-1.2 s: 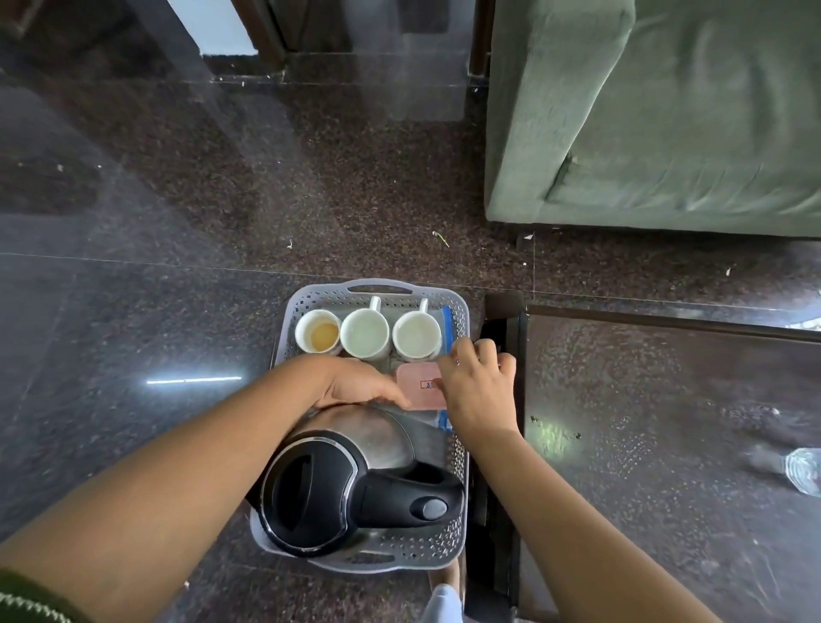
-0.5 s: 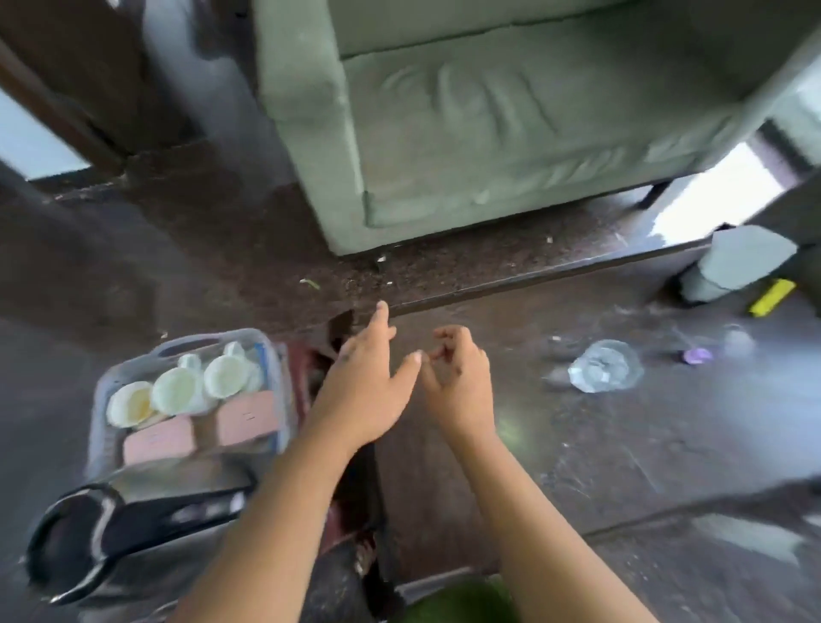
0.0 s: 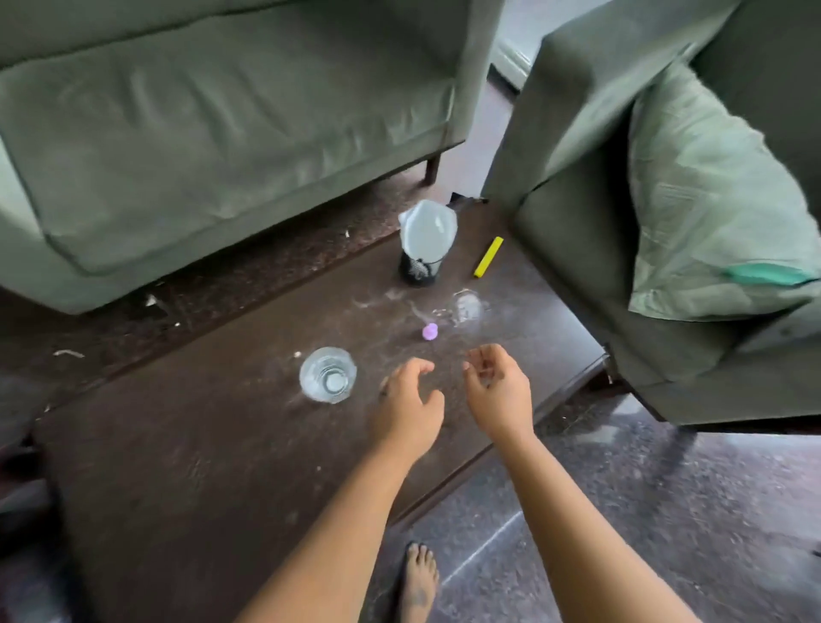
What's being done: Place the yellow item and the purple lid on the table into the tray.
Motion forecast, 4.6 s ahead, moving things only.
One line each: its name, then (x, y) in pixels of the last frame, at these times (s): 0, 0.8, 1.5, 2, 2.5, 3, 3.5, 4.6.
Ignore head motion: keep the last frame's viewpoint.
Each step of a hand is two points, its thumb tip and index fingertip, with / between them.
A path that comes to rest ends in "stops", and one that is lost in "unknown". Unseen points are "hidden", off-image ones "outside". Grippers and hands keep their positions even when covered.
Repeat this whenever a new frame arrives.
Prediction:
yellow stick: (489, 257) (489, 251) (444, 340) (302, 360) outside outside outside outside
small purple lid: (430, 331) (431, 330) (419, 336) (257, 407) outside outside outside outside
left hand: (432, 393)/(435, 369) (436, 326)/(422, 304) (430, 339)/(422, 339) (252, 410)/(251, 413) outside outside outside outside
right hand: (468, 364)/(471, 362) (473, 275)/(480, 272) (451, 362)/(459, 344) (336, 354)/(333, 370) outside outside outside outside

